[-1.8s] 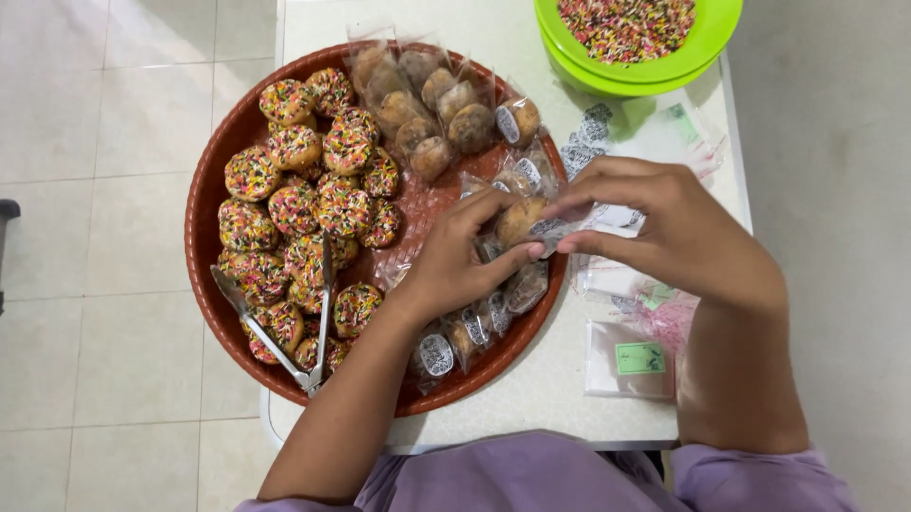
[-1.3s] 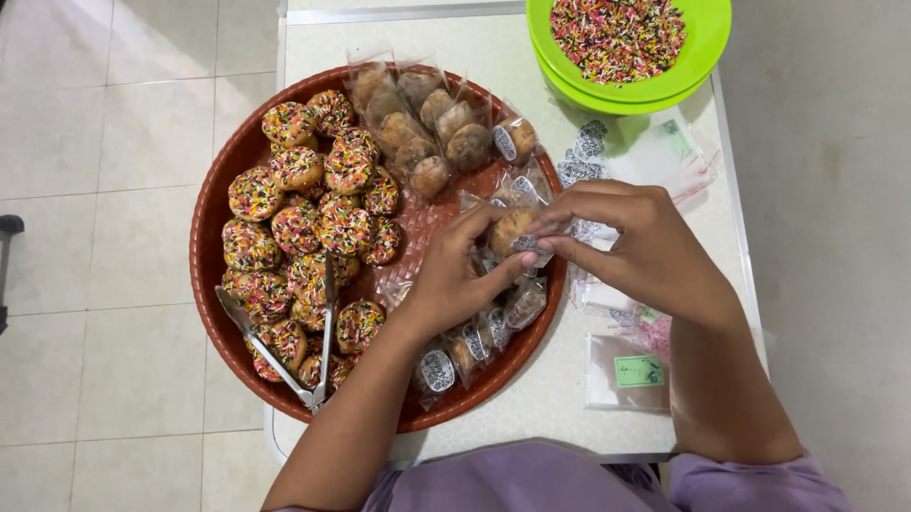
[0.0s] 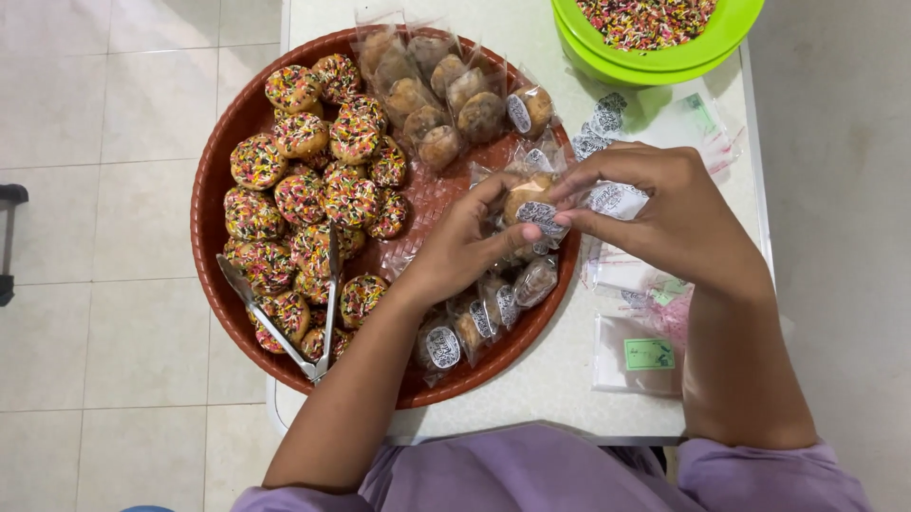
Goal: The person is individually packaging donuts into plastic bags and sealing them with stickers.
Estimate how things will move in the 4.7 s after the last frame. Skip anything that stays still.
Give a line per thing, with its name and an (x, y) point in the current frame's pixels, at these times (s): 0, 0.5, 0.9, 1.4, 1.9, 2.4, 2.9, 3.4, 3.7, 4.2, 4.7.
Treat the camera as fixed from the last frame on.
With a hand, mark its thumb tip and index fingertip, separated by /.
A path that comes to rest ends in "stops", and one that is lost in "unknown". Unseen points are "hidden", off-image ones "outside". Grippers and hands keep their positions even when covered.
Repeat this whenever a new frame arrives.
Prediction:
golden donut in clear bag: (528, 201) (541, 206) (537, 214) (534, 214) (514, 225) (518, 225) (511, 227) (516, 225) (518, 213) (515, 224) (508, 221)
left hand: (540, 231)/(541, 194) (536, 229)/(541, 187) (511, 194)/(508, 190) (506, 190)/(503, 189) (499, 200)/(507, 202) (504, 200)/(499, 202) (509, 205)/(506, 207) (492, 212)/(505, 212) (492, 201)/(497, 205) (498, 203)/(501, 207) (502, 203)/(499, 207)
right hand: (553, 222)/(550, 197) (568, 192)/(576, 186) (556, 206)/(573, 208) (558, 205)/(578, 206) (535, 203)/(523, 200) (504, 218)/(517, 198) (514, 217)/(526, 218) (536, 222)/(562, 237) (547, 191)/(539, 188) (505, 220)/(517, 201) (511, 211)/(525, 208)

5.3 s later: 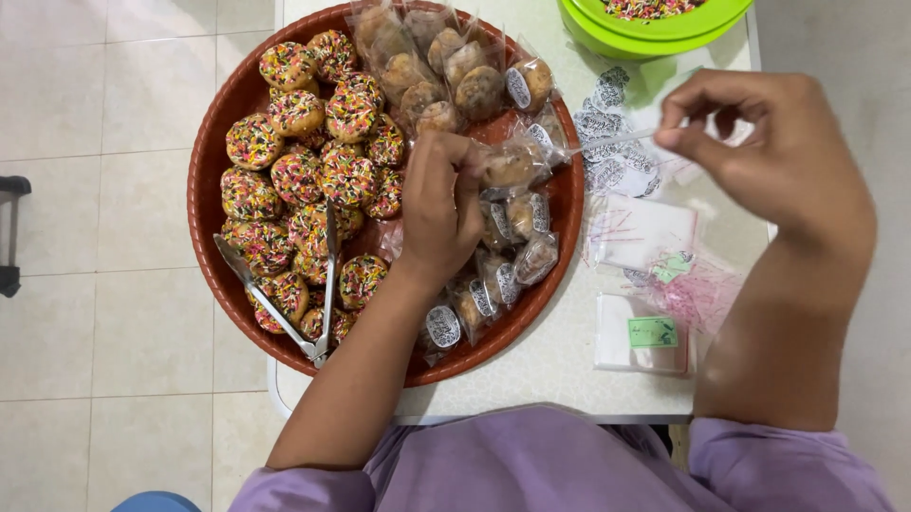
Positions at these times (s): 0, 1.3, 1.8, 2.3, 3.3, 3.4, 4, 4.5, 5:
golden donut in clear bag: (507, 168) (502, 166) (507, 162) (507, 159) (514, 163) (507, 162) (510, 170) (498, 175) (488, 165)
left hand: (467, 162)/(473, 173) (462, 155)/(465, 169) (474, 151)/(474, 164) (472, 150)/(473, 164) (479, 150)/(478, 165) (478, 151)/(476, 163) (473, 154)/(475, 168) (456, 153)/(456, 162) (447, 149)/(446, 158)
right hand: (655, 134)/(662, 136) (644, 127)/(634, 114) unknown

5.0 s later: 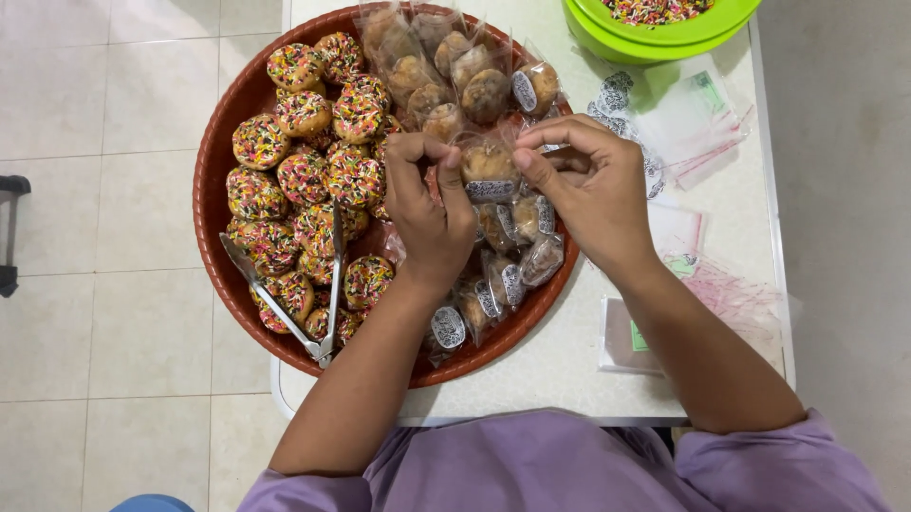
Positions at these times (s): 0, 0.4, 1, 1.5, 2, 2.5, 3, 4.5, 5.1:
golden donut in clear bag: (487, 166) (507, 156) (504, 150) (508, 153) (505, 146) (505, 140) (505, 144) (493, 132) (509, 153)
black-and-white oval label: (488, 189) (508, 181) (507, 175) (504, 179) hidden hidden hidden hidden hidden
left hand: (446, 150)/(446, 160) (464, 146)/(435, 100) (469, 139)/(471, 138) (457, 138)/(472, 147) (466, 137)/(471, 147) (468, 144)/(468, 157) (465, 143)/(463, 160) (454, 157)/(452, 190) (474, 177)/(462, 135)
right hand: (516, 153)/(517, 145) (539, 131)/(544, 140) (534, 130)/(530, 126) (549, 127)/(537, 132) (546, 125)/(539, 136) (549, 123)/(541, 138) (549, 131)/(546, 138) (543, 135)/(542, 160) (555, 154)/(558, 134)

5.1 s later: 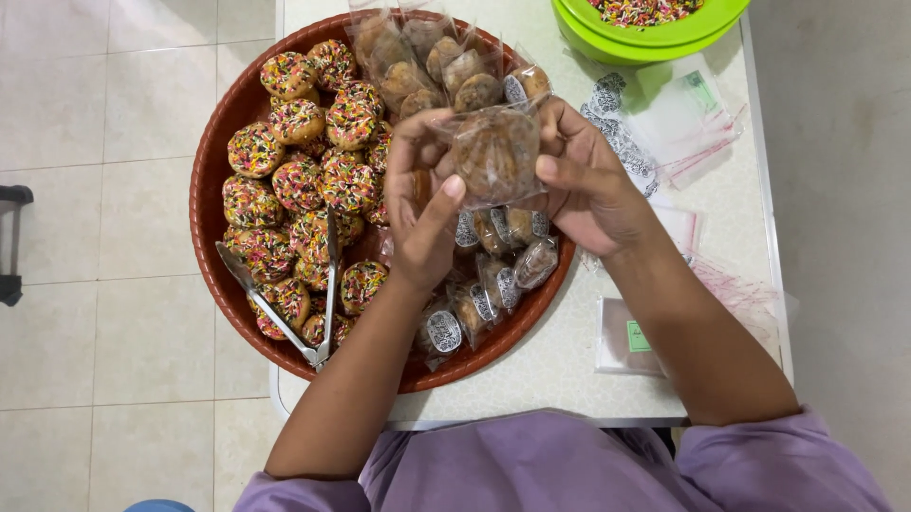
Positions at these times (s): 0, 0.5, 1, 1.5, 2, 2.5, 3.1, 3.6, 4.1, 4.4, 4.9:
golden donut in clear bag: (494, 156) (542, 167) (535, 171) (508, 156) (451, 154) (444, 158) stops
darker donut in clear bag: (477, 92) (477, 92) (477, 92) (477, 92) (477, 92) (477, 92) (466, 93) (490, 154) (504, 157) stops
black-and-white oval label: hidden hidden (542, 182) (513, 187) hidden hidden hidden hidden hidden hidden hidden
left hand: (459, 182)/(447, 140) (495, 182)/(511, 151) (500, 166)/(493, 110) (496, 161)/(475, 101) (417, 166)/(432, 143) (442, 182)/(440, 160) (452, 152)/(438, 150) (524, 184)/(491, 140) (514, 177)/(510, 159) (516, 181)/(502, 159) (507, 178)/(489, 141)
right hand: (539, 157)/(543, 136) (569, 145)/(558, 128) (543, 153)/(537, 131) (512, 177)/(510, 135) (464, 179)/(473, 149) (476, 152)/(475, 142) (501, 65)/(486, 63) (513, 114)/(519, 104) (598, 159)/(597, 129) (609, 162)/(606, 147) (630, 149)/(631, 151)

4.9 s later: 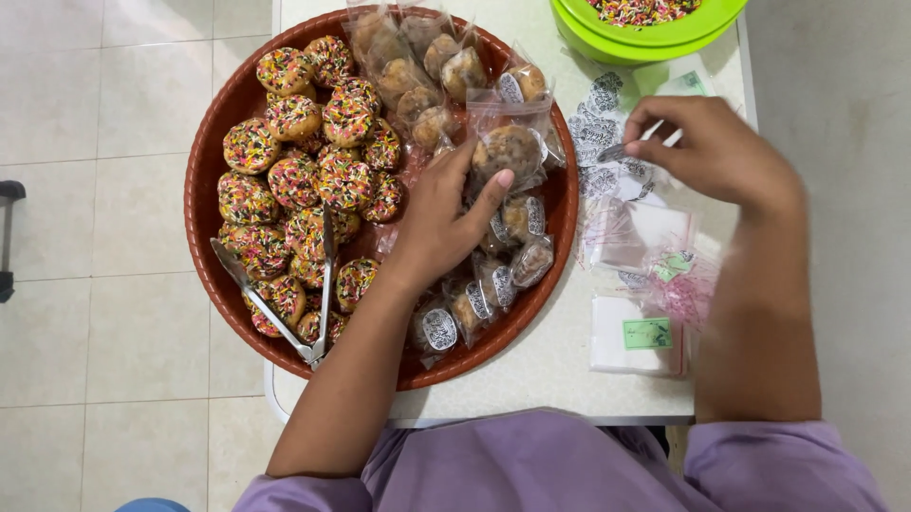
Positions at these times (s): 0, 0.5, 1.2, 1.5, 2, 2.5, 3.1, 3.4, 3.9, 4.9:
darker donut in clear bag: (508, 154) (502, 161) (498, 162) (500, 161) (500, 166) (504, 167) (518, 178) (519, 183) (518, 188) (512, 192)
black-and-white oval label: (613, 152) (789, 243) (646, 306) (625, 296) (616, 246) (603, 100) (584, 104) (556, 145) (537, 187) (519, 186)
clear bag of pink strips: (685, 290) (685, 290) (636, 335) (621, 339) (602, 326) stops
left hand: (507, 177)/(489, 140) (504, 184)/(491, 145) (501, 181)/(490, 144) (501, 183)/(481, 138) (507, 186)/(496, 152) (506, 189)/(497, 150) (517, 206)/(504, 180) (520, 210)/(504, 178) (518, 213)/(506, 181) (532, 234)/(504, 158)
right hand: (629, 150)/(630, 151) (809, 232)/(814, 235) (657, 305)/(649, 297) (638, 292)/(630, 282) (624, 244)/(626, 241) (606, 107)/(614, 74) (599, 91)/(588, 88) (571, 135)/(564, 122) (555, 183)/(546, 170) (532, 186)/(535, 163)

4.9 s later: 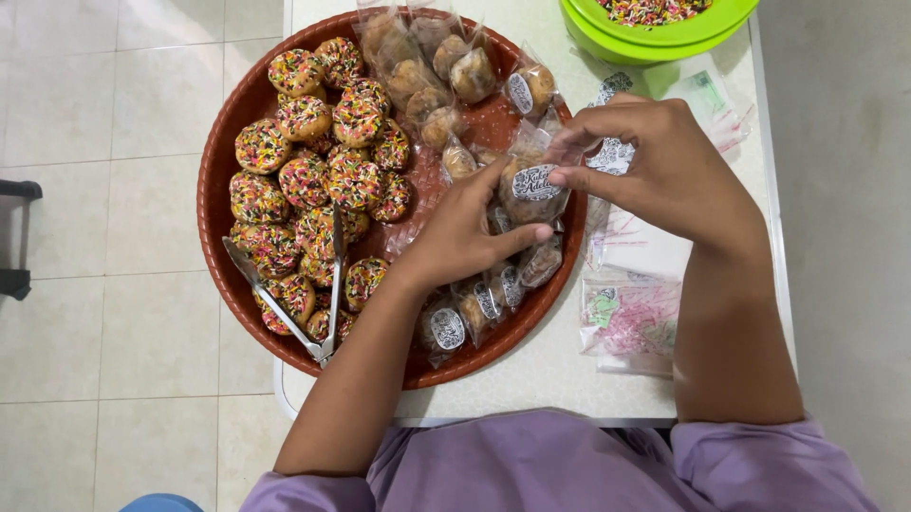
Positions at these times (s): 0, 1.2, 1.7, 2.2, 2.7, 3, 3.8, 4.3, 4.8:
darker donut in clear bag: (531, 188) (538, 182) (535, 189) (520, 188) (495, 186) (487, 186) (497, 185) (495, 167) (499, 166)
black-and-white oval label: (537, 182) (543, 198) (535, 203) hidden hidden hidden hidden (501, 176) (504, 178)
thin adhesive backing strip: hidden hidden hidden hidden hidden hidden (511, 162) (664, 118) (611, 218)
left hand: (549, 231)/(520, 154) (521, 189)/(527, 155) (515, 171)/(510, 167) (513, 169)/(512, 163) (500, 162)/(500, 154) (497, 158)/(495, 153) (502, 163)/(500, 160) (475, 152)/(473, 153) (482, 154)/(479, 154)
right hand: (550, 182)/(553, 159) (558, 161)/(584, 163) (552, 170)/(583, 168) (517, 171)/(523, 156) (506, 175)/(503, 162) (490, 182)/(498, 156) (511, 160)/(529, 168) (696, 87)/(705, 92) (620, 195)/(619, 198)

